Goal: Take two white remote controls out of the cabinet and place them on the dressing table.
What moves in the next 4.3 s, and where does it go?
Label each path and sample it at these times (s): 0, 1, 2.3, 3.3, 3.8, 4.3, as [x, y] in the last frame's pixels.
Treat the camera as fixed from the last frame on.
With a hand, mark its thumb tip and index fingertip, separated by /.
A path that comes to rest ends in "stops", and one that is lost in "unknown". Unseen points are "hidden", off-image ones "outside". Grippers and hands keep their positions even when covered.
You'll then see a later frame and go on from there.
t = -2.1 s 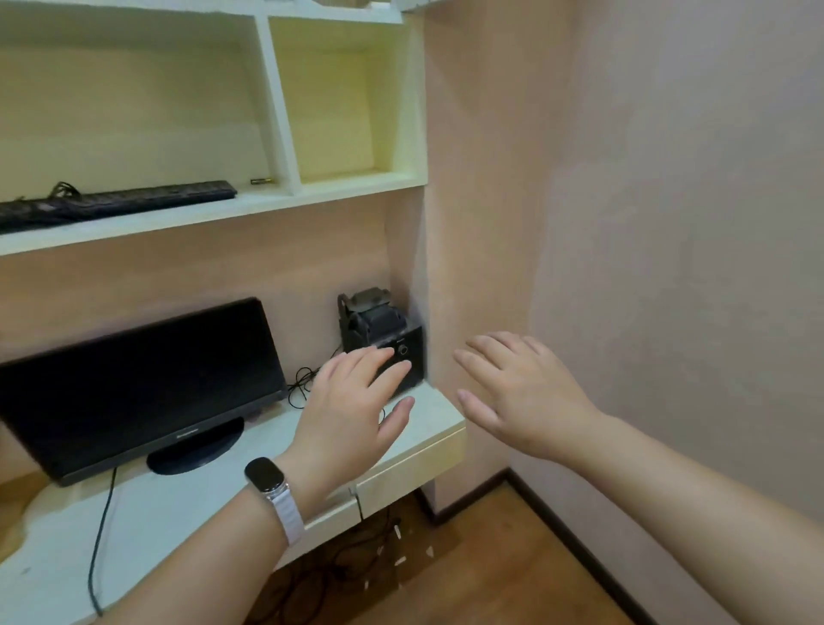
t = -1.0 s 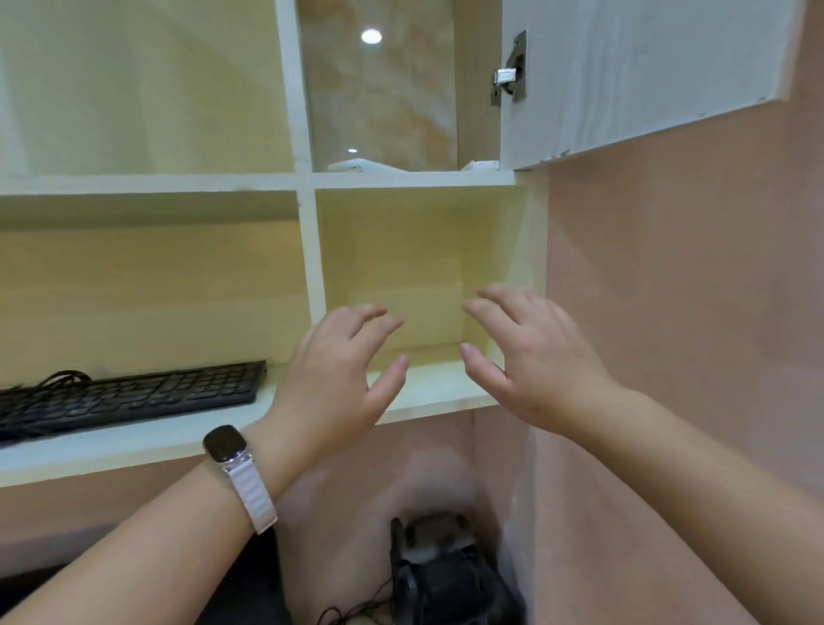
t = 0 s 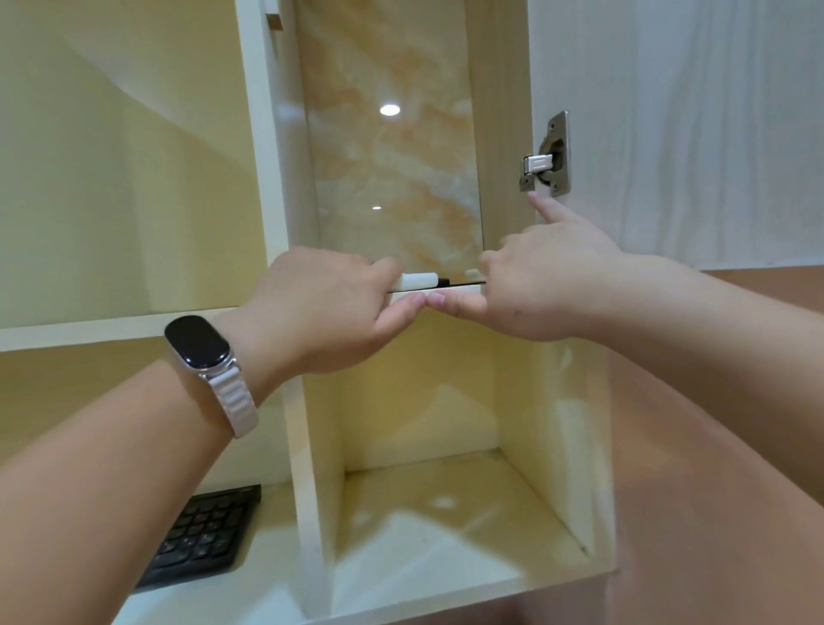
plain white remote control: [393, 282] [371, 277] [416, 444] outside hidden hidden
white remote control with red face: [475, 274] [455, 276] [549, 382] outside hidden hidden
left hand: [423, 291]/[384, 288] [351, 309]/[341, 287] [415, 509]/[403, 465] outside unknown
right hand: [431, 300]/[522, 309] [455, 301]/[461, 264] [562, 429]/[597, 452] outside unknown

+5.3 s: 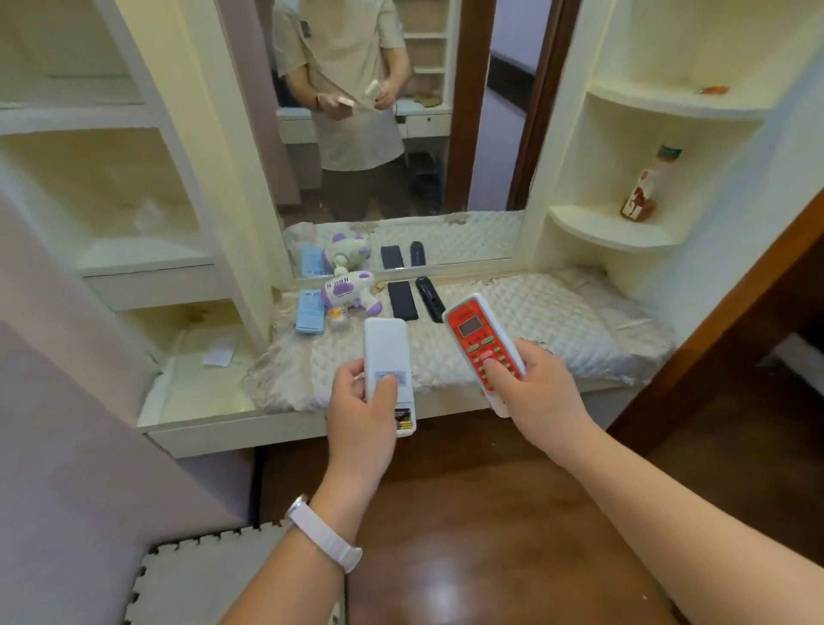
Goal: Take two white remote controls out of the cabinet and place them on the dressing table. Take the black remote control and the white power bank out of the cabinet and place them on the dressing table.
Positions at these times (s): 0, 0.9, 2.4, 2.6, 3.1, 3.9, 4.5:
plain white remote control: [388, 374] [488, 282] [457, 290] [456, 289] [457, 294] [457, 294] hidden
white remote control with red face: [485, 350] [534, 291] [479, 307] [480, 303] [475, 296] [475, 296] hidden
left hand: [389, 374]/[380, 362] [500, 275]/[495, 267] [466, 291]/[464, 285] [471, 290]/[462, 286] [477, 290]/[463, 281] [492, 482]/[454, 485] outside
right hand: [483, 356]/[482, 366] [550, 275]/[551, 281] [483, 289]/[483, 292] [487, 286]/[490, 292] [493, 275]/[485, 276] [504, 436]/[466, 431] outside

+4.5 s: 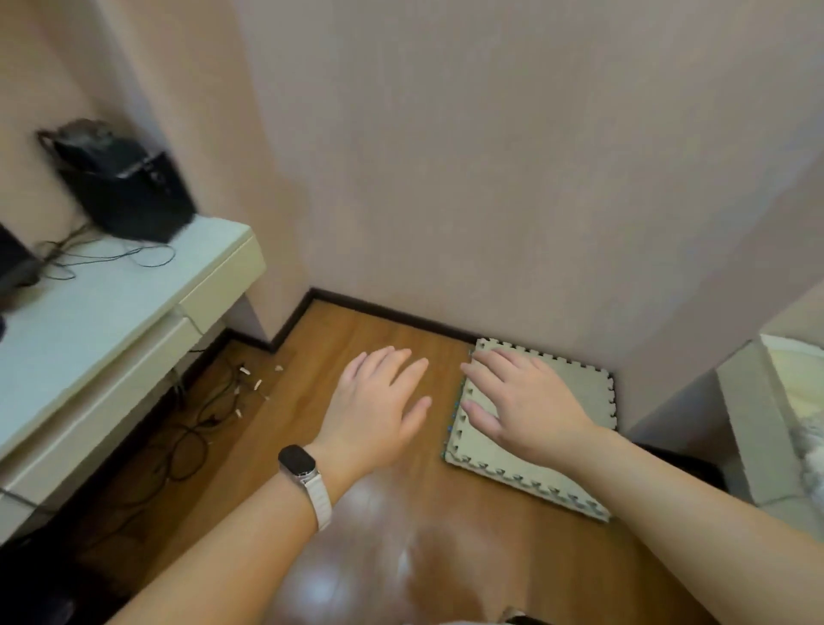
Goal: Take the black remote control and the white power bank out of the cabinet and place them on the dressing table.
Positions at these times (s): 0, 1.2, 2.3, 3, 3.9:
left hand: [423, 398]/[418, 366] [305, 202]/[287, 190] [104, 89]/[88, 78] outside outside
right hand: [468, 402]/[473, 373] [339, 188]/[330, 177] [141, 70]/[139, 63] outside outside

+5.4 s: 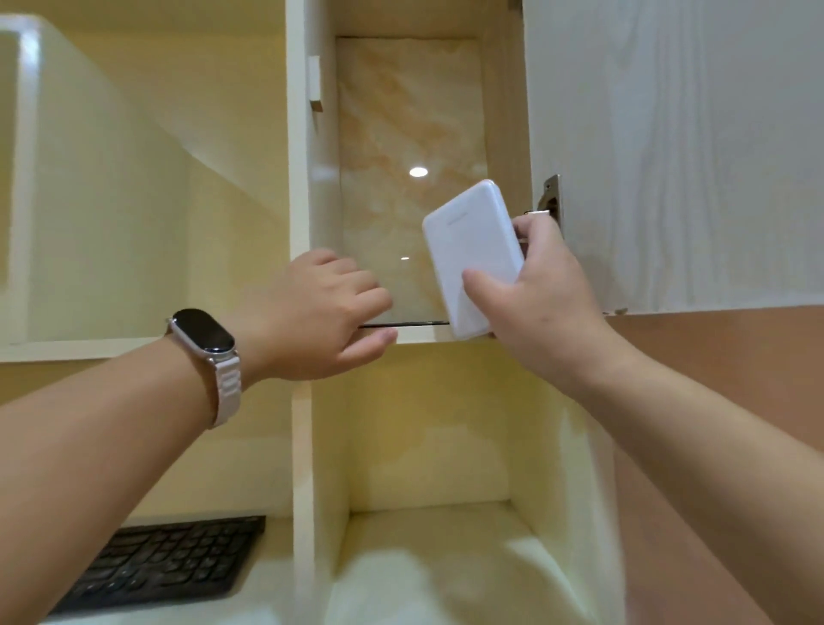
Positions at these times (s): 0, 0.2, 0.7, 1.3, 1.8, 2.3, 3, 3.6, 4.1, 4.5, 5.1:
slim black remote control: [402, 325] [410, 325] [427, 325] [436, 312] [471, 291] [441, 512] outside hidden hidden hidden hidden
white power bank: [474, 258] [506, 307] [537, 345] [556, 361] [597, 439] [623, 599] outside hidden hidden hidden hidden
left hand: [393, 328]/[363, 313] [444, 293]/[427, 280] [428, 327]/[399, 332] [425, 312]/[405, 318] [448, 306]/[440, 300] [441, 537]/[450, 540] outside unknown
right hand: [472, 263]/[496, 232] [503, 315]/[527, 281] [532, 359]/[556, 319] [550, 380]/[577, 338] [586, 461]/[630, 413] [603, 602]/[629, 555] outside unknown

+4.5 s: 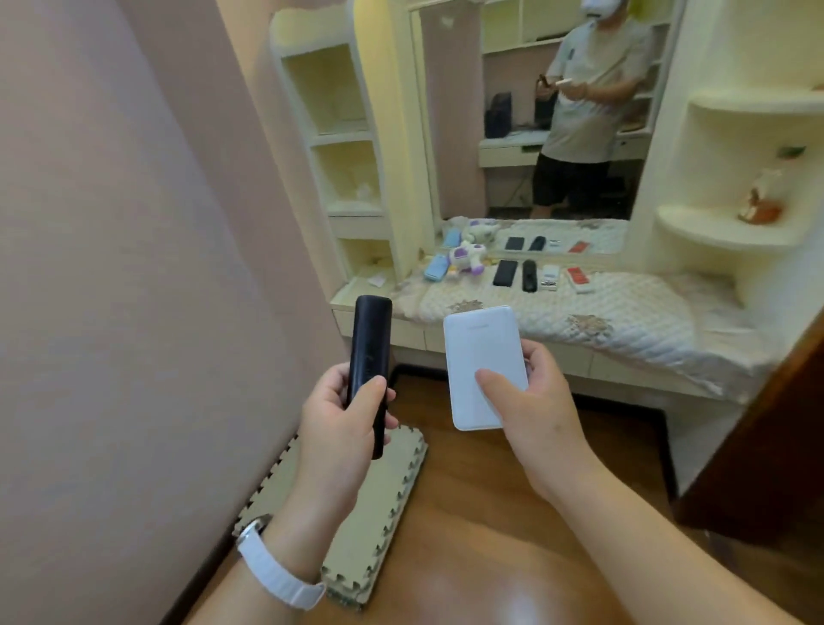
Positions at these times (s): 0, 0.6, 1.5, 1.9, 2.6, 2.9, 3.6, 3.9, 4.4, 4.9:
slim black remote control: [369, 371] [415, 316] [542, 299] [587, 280] [592, 292] [593, 299] [604, 310] [599, 301] [594, 286] [594, 286]
white power bank: [485, 366] [482, 303] [621, 285] [686, 263] [666, 275] [646, 281] [629, 293] [628, 286] [631, 275] [631, 275]
left hand: [379, 379]/[382, 373] [397, 298]/[399, 296] [551, 264]/[553, 265] [619, 243]/[621, 242] [610, 254]/[610, 256] [600, 263]/[601, 262] [604, 278]/[606, 275] [609, 264]/[604, 267] [581, 259]/[574, 255] [537, 258]/[522, 255]
right hand: [480, 367]/[497, 344] [466, 294]/[481, 279] [616, 270]/[632, 262] [687, 248]/[703, 239] [668, 260]/[677, 256] [645, 267]/[654, 265] [630, 281]/[635, 280] [641, 275]/[639, 276] [599, 248]/[595, 251] [552, 247]/[543, 250]

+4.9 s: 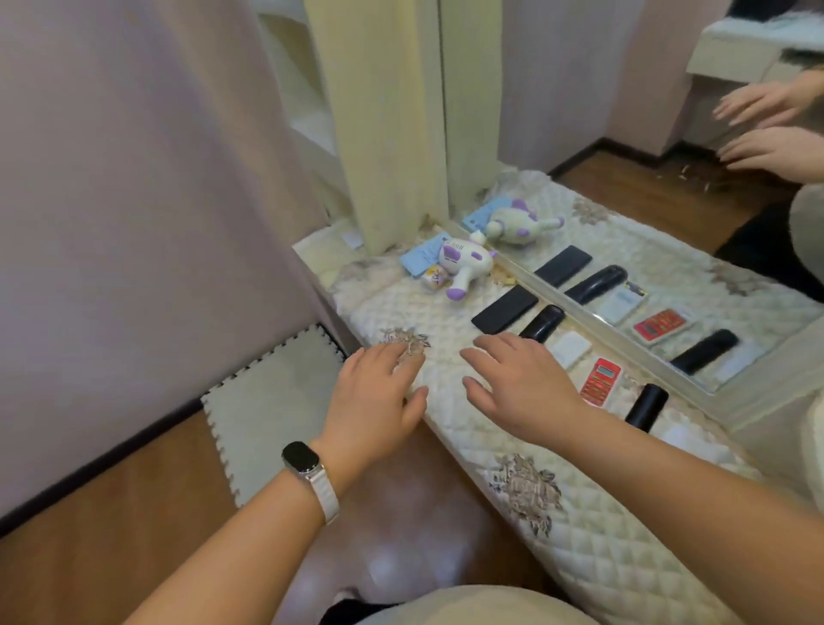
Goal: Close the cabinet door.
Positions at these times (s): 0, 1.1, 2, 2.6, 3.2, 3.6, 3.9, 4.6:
left hand: [419, 389]/[414, 363] outside outside outside unknown
right hand: [471, 379]/[476, 363] outside outside outside outside unknown

